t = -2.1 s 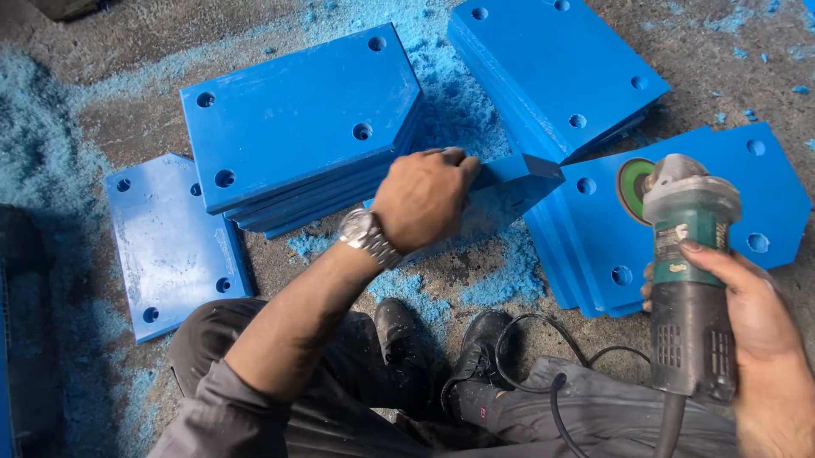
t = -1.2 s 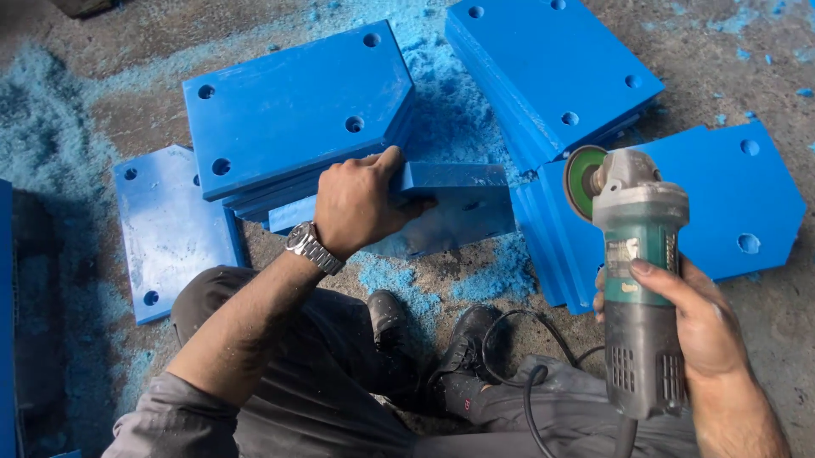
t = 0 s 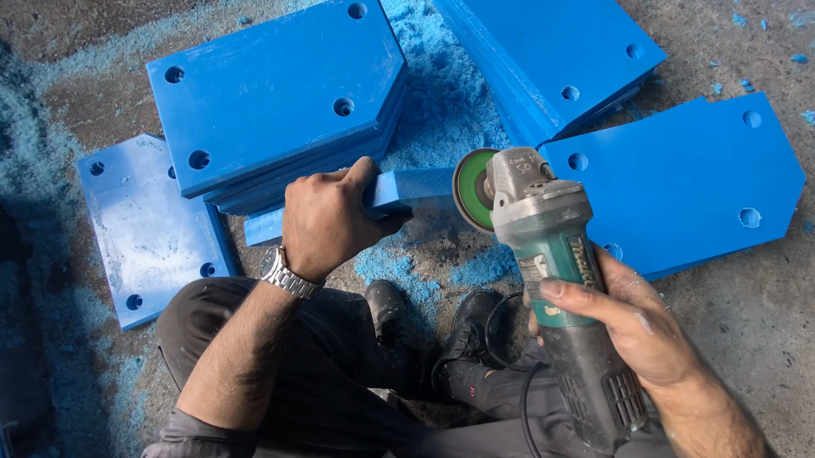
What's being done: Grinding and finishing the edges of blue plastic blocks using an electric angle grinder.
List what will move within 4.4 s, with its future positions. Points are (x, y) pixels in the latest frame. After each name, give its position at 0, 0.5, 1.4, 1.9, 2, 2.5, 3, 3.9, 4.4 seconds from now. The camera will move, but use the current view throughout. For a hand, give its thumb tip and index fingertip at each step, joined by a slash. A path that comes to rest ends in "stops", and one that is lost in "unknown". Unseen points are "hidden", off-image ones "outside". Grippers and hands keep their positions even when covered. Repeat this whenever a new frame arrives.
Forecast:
left hand: (405, 213)/(364, 191) (423, 225)/(386, 200) (426, 230)/(391, 204) (304, 221)/(274, 188) (273, 221)/(247, 188) (188, 279)/(164, 264) (210, 281)/(189, 267) (268, 267)/(249, 247) (266, 266)/(248, 247)
right hand: (559, 285)/(540, 262) (574, 282)/(554, 256) (565, 291)/(544, 259) (606, 257)/(591, 251) (597, 258)/(587, 250) (556, 269)/(555, 263) (495, 253)/(499, 231) (467, 265)/(477, 242) (403, 275)/(418, 248)

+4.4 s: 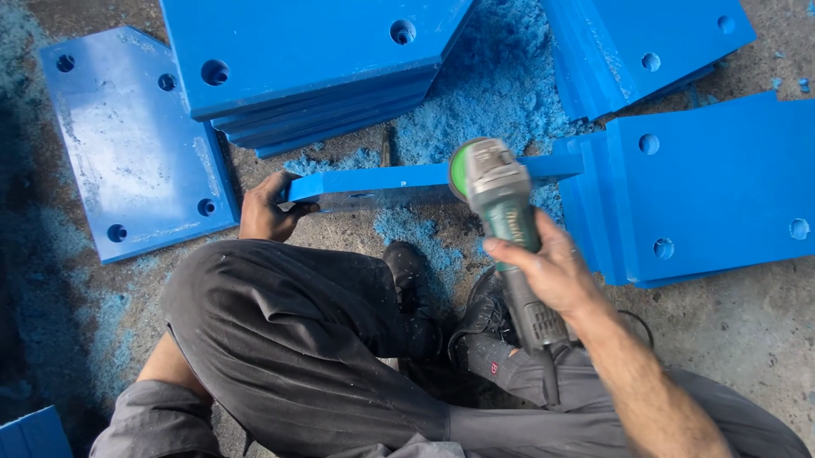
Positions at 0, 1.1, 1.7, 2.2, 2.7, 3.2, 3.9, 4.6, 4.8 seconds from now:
left hand: (318, 205)/(300, 181) (319, 209)/(299, 186) (322, 209)/(302, 186) (317, 203)/(307, 166) (480, 199)/(473, 162) (503, 168)/(500, 131) (352, 147)/(307, 115) outside outside
right hand: (494, 245)/(504, 217) (479, 238)/(490, 219) (518, 241)/(524, 222) (613, 254)/(619, 240) (629, 246)/(632, 237) (682, 245)/(671, 240) (605, 242)/(597, 235) (580, 246)/(578, 240) (588, 254)/(589, 247)

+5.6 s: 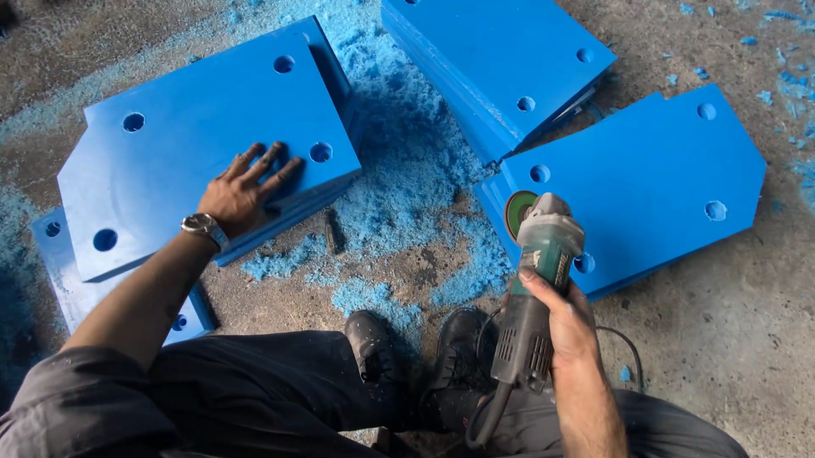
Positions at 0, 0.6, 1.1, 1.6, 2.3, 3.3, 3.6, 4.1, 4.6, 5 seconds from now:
left hand: (285, 215)/(300, 160) (506, 155)/(497, 149) (500, 169)/(505, 133) (439, 138)/(429, 148) (388, 108)/(361, 108) (284, 273)/(294, 245) (312, 275)/(301, 252) (304, 274)/(298, 259) stops
right hand: (525, 277)/(525, 269) (671, 331)/(642, 324) (646, 379)/(614, 361) (626, 361)/(593, 349) (608, 295)/(585, 295) (549, 300)/(551, 283) (515, 264)/(527, 242) (493, 276)/(505, 248) (464, 273)/(482, 242) (476, 272)/(499, 245)

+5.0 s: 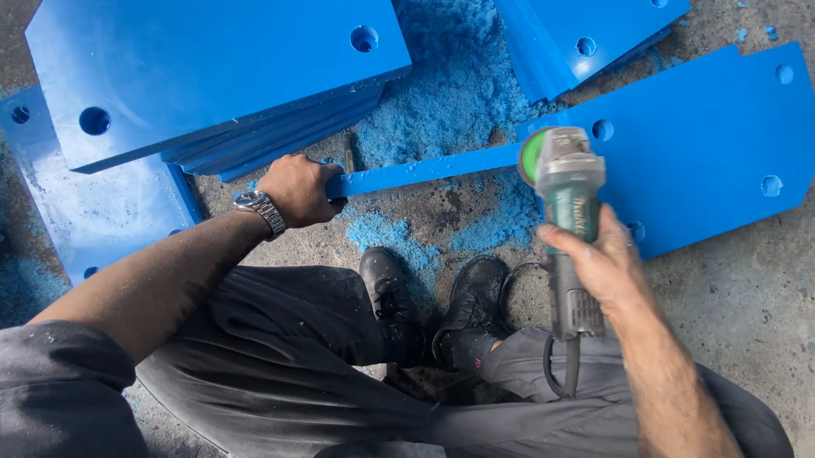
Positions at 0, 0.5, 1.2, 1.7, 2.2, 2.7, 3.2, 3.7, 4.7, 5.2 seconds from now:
left hand: (340, 206)/(329, 189) (338, 204)/(329, 186) (339, 205)/(326, 186) (338, 203)/(330, 186) (315, 208)/(306, 177) (266, 221)/(263, 188) (270, 221)/(267, 192) (272, 226)/(270, 200) stops
right hand: (541, 231)/(565, 206) (525, 242)/(548, 212) (526, 235)/(547, 208) (491, 228)/(515, 203) (461, 245)/(478, 216) (386, 255)/(408, 219) (332, 276)/(355, 240) (303, 280)/(328, 241) (398, 254)/(415, 224) (358, 267)/(378, 235)

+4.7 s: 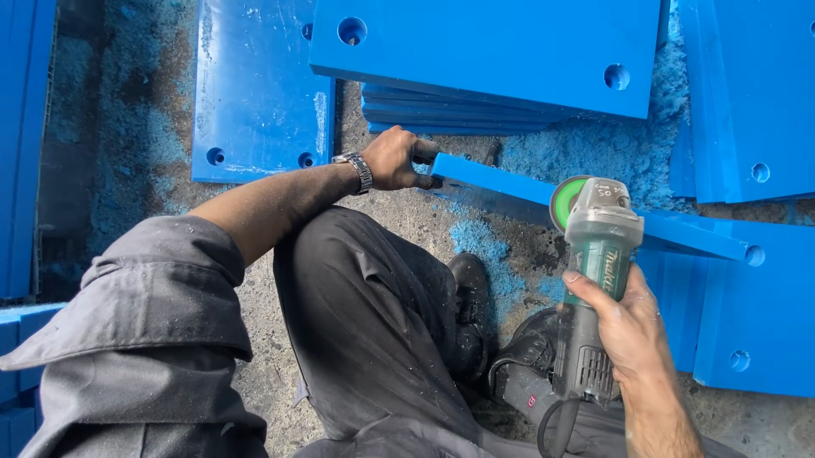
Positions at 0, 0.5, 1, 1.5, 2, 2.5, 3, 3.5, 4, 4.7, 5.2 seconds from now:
left hand: (431, 182)/(444, 155) (430, 181)/(442, 157) (426, 180)/(439, 154) (428, 180)/(438, 159) (429, 181)/(441, 156) (430, 180)/(442, 155) (429, 176)/(445, 153) (437, 179)/(450, 149) (589, 216)/(610, 185) (611, 240)/(619, 207) (669, 265)/(681, 245)
right hand: (571, 277)/(587, 256) (533, 269)/(551, 248) (514, 267)/(538, 244) (505, 269)/(529, 245) (489, 270)/(516, 236) (513, 266)/(538, 243) (648, 313)/(664, 295) (655, 313)/(678, 298) (763, 345)/(774, 340) (776, 365)/(766, 353) (798, 374)/(785, 362)

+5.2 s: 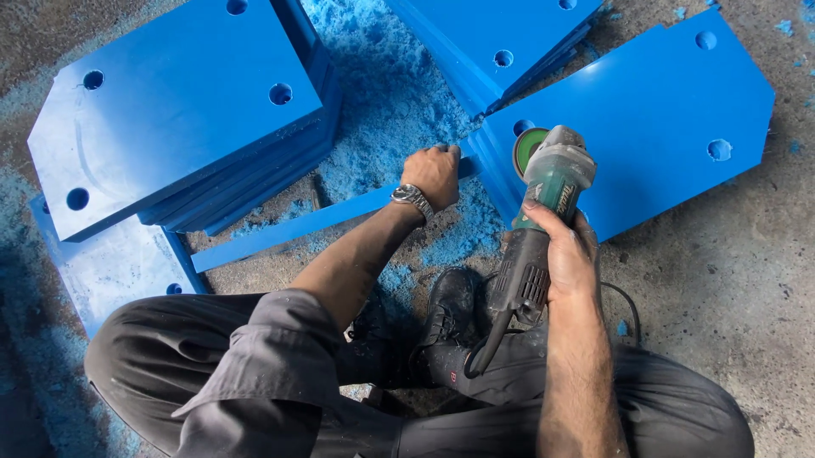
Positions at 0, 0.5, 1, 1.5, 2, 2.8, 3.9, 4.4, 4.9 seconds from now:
left hand: (454, 182)/(449, 160) (371, 159)/(350, 128) (447, 191)/(418, 167) (457, 218)/(440, 200) (462, 223)/(445, 204) (316, 192)/(288, 181) (323, 218)/(304, 197) stops
right hand: (529, 208)/(534, 201) (536, 204)/(542, 193) (562, 282)/(576, 238) (521, 306)/(553, 255) (530, 307)/(554, 262) (617, 307)/(605, 267) (446, 219)/(458, 187) (432, 223)/(447, 186) (394, 260)/(416, 212)

